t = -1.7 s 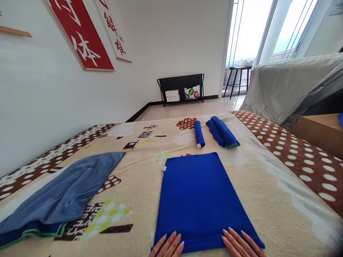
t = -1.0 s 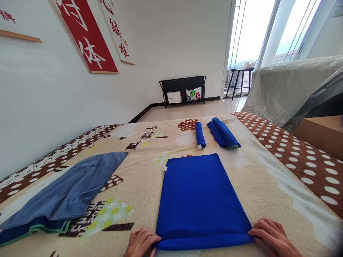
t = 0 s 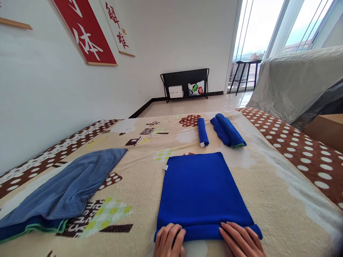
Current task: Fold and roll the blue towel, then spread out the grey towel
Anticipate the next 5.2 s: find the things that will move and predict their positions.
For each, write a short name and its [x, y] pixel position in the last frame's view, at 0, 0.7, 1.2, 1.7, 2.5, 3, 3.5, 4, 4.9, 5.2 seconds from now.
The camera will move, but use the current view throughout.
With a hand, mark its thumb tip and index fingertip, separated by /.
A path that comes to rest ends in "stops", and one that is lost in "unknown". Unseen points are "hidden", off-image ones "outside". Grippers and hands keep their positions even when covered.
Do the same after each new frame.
right hand: [223, 247]/[216, 231] [216, 246]/[209, 224] [214, 236]/[208, 216] [208, 231]/[204, 211] [250, 230]/[246, 218] [249, 224]/[248, 219] [259, 231]/[242, 221] [254, 225]/[239, 215] [230, 219]/[231, 197] [207, 218]/[203, 199]

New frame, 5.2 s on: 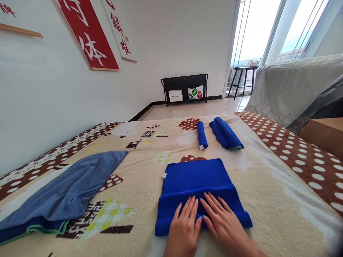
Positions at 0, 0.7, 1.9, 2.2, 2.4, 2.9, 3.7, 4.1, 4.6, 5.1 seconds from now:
left hand: [197, 220]/[199, 201] [173, 210]/[172, 192] [198, 230]/[202, 210] [167, 225]/[172, 207] [197, 227]/[200, 208] [194, 218]/[196, 200] [175, 209]/[178, 193] [172, 204]/[171, 189] [176, 200]/[175, 186] [180, 198]/[181, 184]
right hand: [206, 218]/[202, 200] [227, 206]/[224, 188] [214, 226]/[205, 210] [228, 219]/[225, 201] [207, 219]/[202, 203] [210, 211]/[204, 198] [216, 203]/[212, 188] [223, 198]/[222, 183] [223, 195]/[224, 181] [215, 189]/[215, 176]

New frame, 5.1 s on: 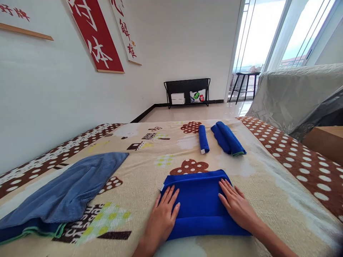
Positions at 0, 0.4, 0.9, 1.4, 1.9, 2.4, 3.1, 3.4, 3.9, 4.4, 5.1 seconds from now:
left hand: [181, 203]/[182, 189] [160, 240]/[173, 228] [163, 230]/[173, 225] [187, 221]/[188, 203] [185, 213]/[186, 197] [182, 211]/[183, 196] [166, 202]/[170, 195] [168, 186]/[169, 183] [161, 185]/[164, 180] [162, 197]/[168, 186] [165, 225]/[174, 215]
right hand: [217, 195]/[216, 181] [243, 238]/[234, 220] [242, 222]/[235, 221] [212, 220]/[208, 203] [216, 210]/[213, 194] [215, 205]/[212, 190] [233, 196]/[230, 184] [224, 180]/[222, 177] [228, 177]/[226, 178] [231, 197]/[223, 183] [237, 217]/[228, 212]

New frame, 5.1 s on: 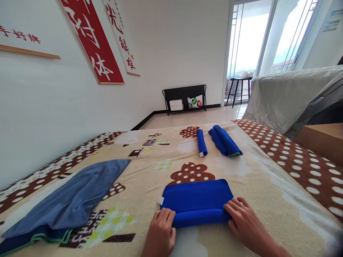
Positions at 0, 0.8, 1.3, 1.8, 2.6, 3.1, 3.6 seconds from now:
royal blue towel with white tag: [198, 204] [196, 197] [196, 204] [196, 202] [200, 196] hidden [203, 221]
left hand: [167, 225]/[176, 216] [169, 216]/[178, 199] [187, 210]/[192, 194] [181, 211]/[188, 190] [176, 211]/[177, 200] unknown
right hand: [235, 215]/[226, 211] [231, 205]/[221, 196] [209, 205]/[201, 194] [214, 206]/[205, 190] [228, 182]/[223, 172] [196, 224]/[190, 192] [190, 208]/[187, 185]

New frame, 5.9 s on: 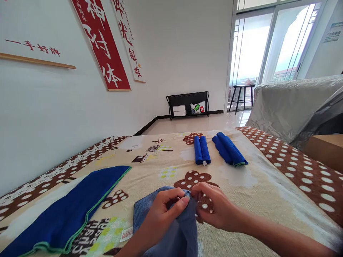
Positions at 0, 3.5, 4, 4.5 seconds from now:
grey-blue towel: [171, 228] hidden [213, 235] [212, 213]

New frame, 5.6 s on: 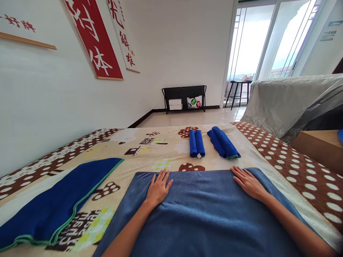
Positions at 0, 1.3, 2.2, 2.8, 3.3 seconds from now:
left hand: [172, 182]/[171, 172] [185, 171]/[182, 170] [169, 171]/[166, 172] [159, 171]/[154, 173] [153, 170]/[148, 172]
right hand: [234, 179]/[230, 169] [208, 171]/[211, 168] [223, 170]/[229, 169] [232, 166]/[239, 167] [245, 165]/[253, 168]

